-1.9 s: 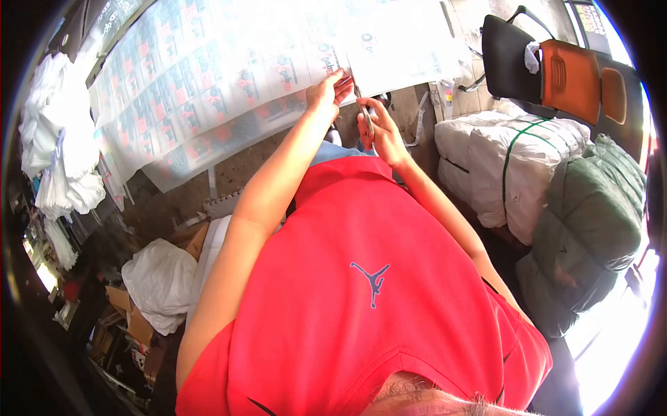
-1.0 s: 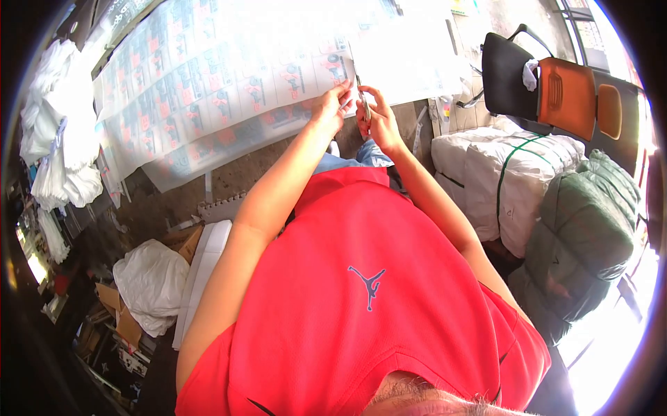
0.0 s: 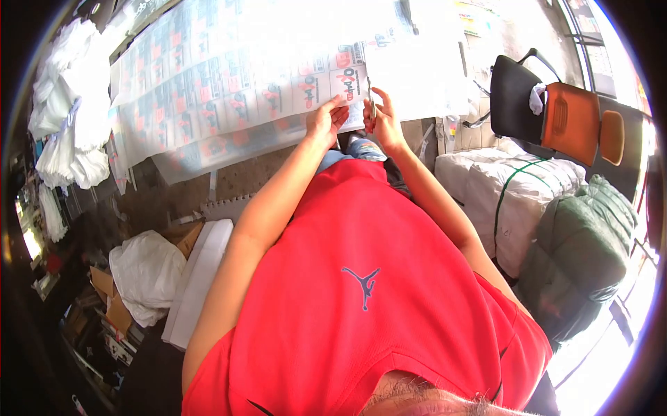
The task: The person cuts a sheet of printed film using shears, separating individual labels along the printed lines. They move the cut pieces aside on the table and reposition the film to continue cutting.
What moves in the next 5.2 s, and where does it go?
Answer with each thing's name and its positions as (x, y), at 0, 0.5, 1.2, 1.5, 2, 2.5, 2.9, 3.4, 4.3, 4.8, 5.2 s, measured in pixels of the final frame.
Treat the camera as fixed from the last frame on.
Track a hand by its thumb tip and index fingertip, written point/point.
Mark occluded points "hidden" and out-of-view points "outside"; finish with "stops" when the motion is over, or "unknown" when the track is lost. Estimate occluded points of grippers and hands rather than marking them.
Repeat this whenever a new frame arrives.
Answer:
metal shears: (371, 100) (370, 98) (371, 91) (373, 80) (373, 79) (379, 93) (409, 113) (393, 97) (372, 77) (368, 73) (367, 68)
translucent printed film sheet: (240, 88) (245, 85) (241, 79) (239, 78) (238, 77) (239, 79) (241, 77) (242, 58) (236, 77) (232, 79) (230, 77)
left hand: (338, 94)/(339, 97) (338, 96)/(339, 98) (337, 95)/(340, 100) (337, 95)/(339, 100) (335, 94)/(338, 100) (336, 98)/(337, 101) (333, 101)/(334, 104) (333, 77)/(335, 73) (335, 97)/(337, 91) stops
right hand: (368, 100)/(370, 88) (368, 101)/(370, 89) (367, 91)/(370, 81) (371, 82)/(373, 75) (374, 79)/(373, 74) (386, 105)/(384, 96) (416, 132)/(413, 116) (408, 107)/(395, 100) (370, 75)/(373, 70) (364, 72)/(369, 66) (361, 65)/(369, 58)

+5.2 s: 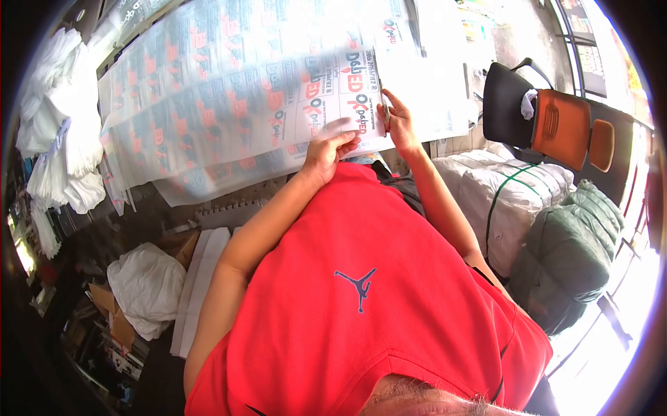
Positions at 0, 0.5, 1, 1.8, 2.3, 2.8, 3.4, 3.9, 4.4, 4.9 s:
metal shears: (382, 101) (382, 84) (380, 66) (378, 42) (378, 34) (379, 33) (375, 18) (377, 7) outside (419, 172)
translucent printed film sheet: (242, 108) (240, 102) (237, 98) (231, 93) (230, 90) (231, 85) (231, 86) (232, 83) (230, 81) (240, 106)
left hand: (349, 133)/(350, 120) (351, 133)/(350, 119) (349, 135)/(349, 123) (346, 143)/(346, 128) (345, 143)/(345, 128) (346, 143)/(347, 128) (346, 143)/(346, 127) (346, 143)/(347, 129) (350, 135)/(351, 123) (349, 108)/(348, 110)
right hand: (378, 100)/(383, 89) (378, 84)/(382, 74) (375, 62)/(377, 54) (375, 38)/(372, 33) (377, 31)/(373, 27) (372, 26)/(373, 22) (370, 12)/(369, 9) (376, 5)/(368, 3) (385, 3)/outside (439, 183)/(418, 171)

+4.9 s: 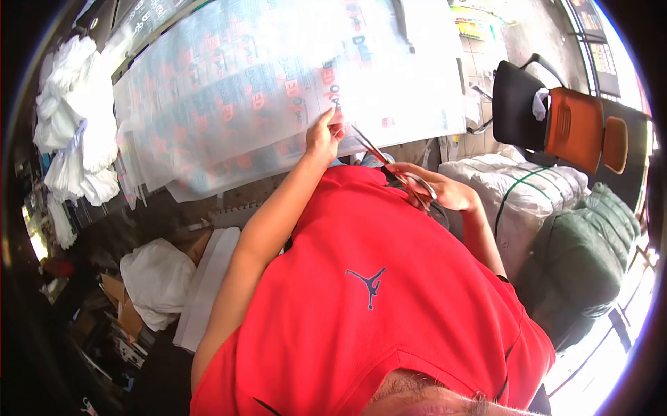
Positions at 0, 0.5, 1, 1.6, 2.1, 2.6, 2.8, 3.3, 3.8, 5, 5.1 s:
metal shears: (391, 166) (379, 137) (374, 137) (379, 135) (373, 130) (371, 122) (369, 117) (367, 118) (367, 119) (363, 100) (362, 97)
translucent printed film sheet: (229, 109) (242, 110) (239, 112) (242, 88) (242, 116) (239, 112) (239, 114) (236, 115) (236, 116) stops
left hand: (332, 108)/(333, 110) (346, 106)/(348, 105) (346, 108)/(349, 107) (349, 111)/(351, 113) (348, 115)/(352, 117) (346, 121)/(351, 122) (347, 121)/(351, 123) (335, 123)/(339, 125) (336, 126)/(341, 129) unknown
right hand: (410, 177)/(393, 166) (382, 150)/(373, 134) (375, 154)/(369, 137) (379, 152)/(381, 128) (371, 142)/(374, 123) (370, 133)/(373, 116) (368, 127)/(370, 110) (362, 121)/(367, 106) (362, 121)/(369, 107) (357, 101)/(364, 88) (357, 98)/(364, 87)

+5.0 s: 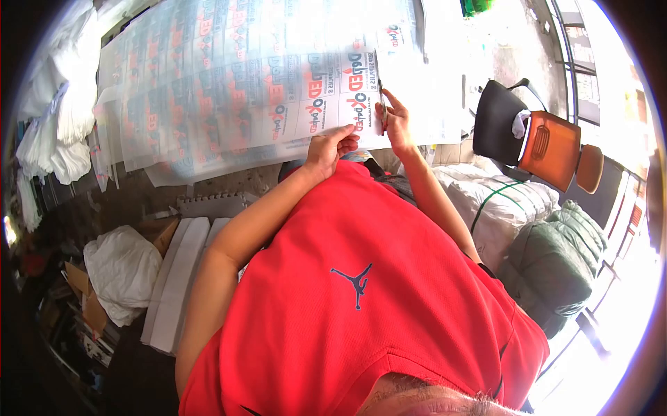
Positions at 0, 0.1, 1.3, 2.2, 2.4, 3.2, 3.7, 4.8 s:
metal shears: (381, 100) (381, 96) (385, 57) (387, 41) (389, 38) (388, 28) (391, 21) hidden
translucent printed film sheet: (244, 97) (243, 97) (240, 81) (235, 80) (234, 80) (236, 77) (234, 79) (232, 91)
right hand: (378, 100)/(382, 88) (379, 97)/(382, 87) (382, 52)/(381, 46) (388, 35)/(385, 30) (389, 35)/(384, 28) (389, 21)/(385, 18) (392, 18)/(385, 12) unknown

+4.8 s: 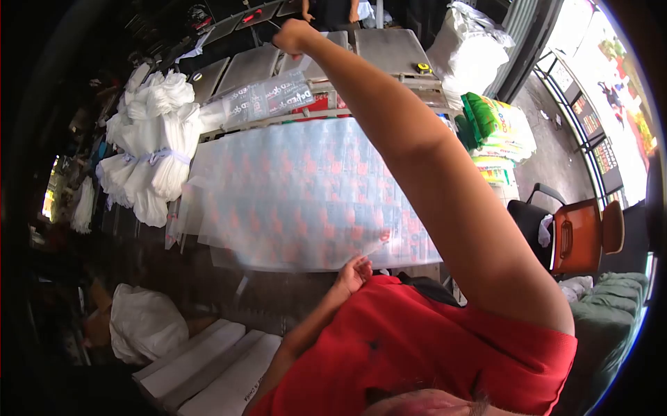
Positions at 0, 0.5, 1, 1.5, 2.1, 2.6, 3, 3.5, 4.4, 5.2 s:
metal shears: hidden (306, 65) (418, 274) (386, 283) (395, 270) (394, 269) (392, 270) (389, 268) (389, 262) (386, 268)
translucent printed film sheet: (292, 208) (292, 207) (287, 215) (289, 218) (294, 222) (294, 222) (293, 221) (294, 221) (294, 227) (273, 226)
left hand: (359, 252)/(365, 257) (347, 249)/(351, 249) (351, 252)/(353, 253) (366, 239)/(368, 241) (373, 242)/(374, 243) (374, 244)/(374, 245) (373, 245)/(374, 247) (372, 248)/(373, 249) (371, 253)/(373, 254) (372, 251)/(370, 256)
right hand: (279, 38)/(286, 49) (318, 80)/(312, 69) (422, 292)/(424, 272) (393, 294)/(386, 287) (396, 280)/(394, 267) (395, 277)/(393, 266) (393, 284)/(391, 268) (386, 278)/(391, 267) (386, 266)/(391, 256) (384, 270)/(384, 255)

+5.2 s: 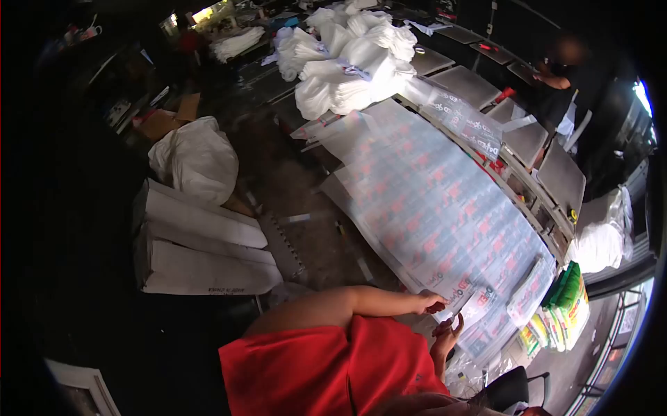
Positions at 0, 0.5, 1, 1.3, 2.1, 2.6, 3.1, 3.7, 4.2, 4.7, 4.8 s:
translucent printed film sheet: (409, 213) (415, 212) (406, 199) (411, 206) (406, 219) (414, 219) (424, 234) stops
left hand: (450, 300)/(444, 302) (445, 300)/(443, 301) (434, 292)/(435, 299) (436, 306)/(439, 304) (446, 288)/(446, 296) (445, 292)/(444, 297) (443, 300)/(442, 304) stops
right hand: (449, 321)/(458, 311) (449, 324)/(454, 315) (450, 317)/(455, 308) (452, 315)/(457, 307) (450, 312)/(453, 307) (449, 315)/(451, 310) (458, 316)/(460, 315) (451, 320)/(458, 315) (461, 313)/(463, 312) stops

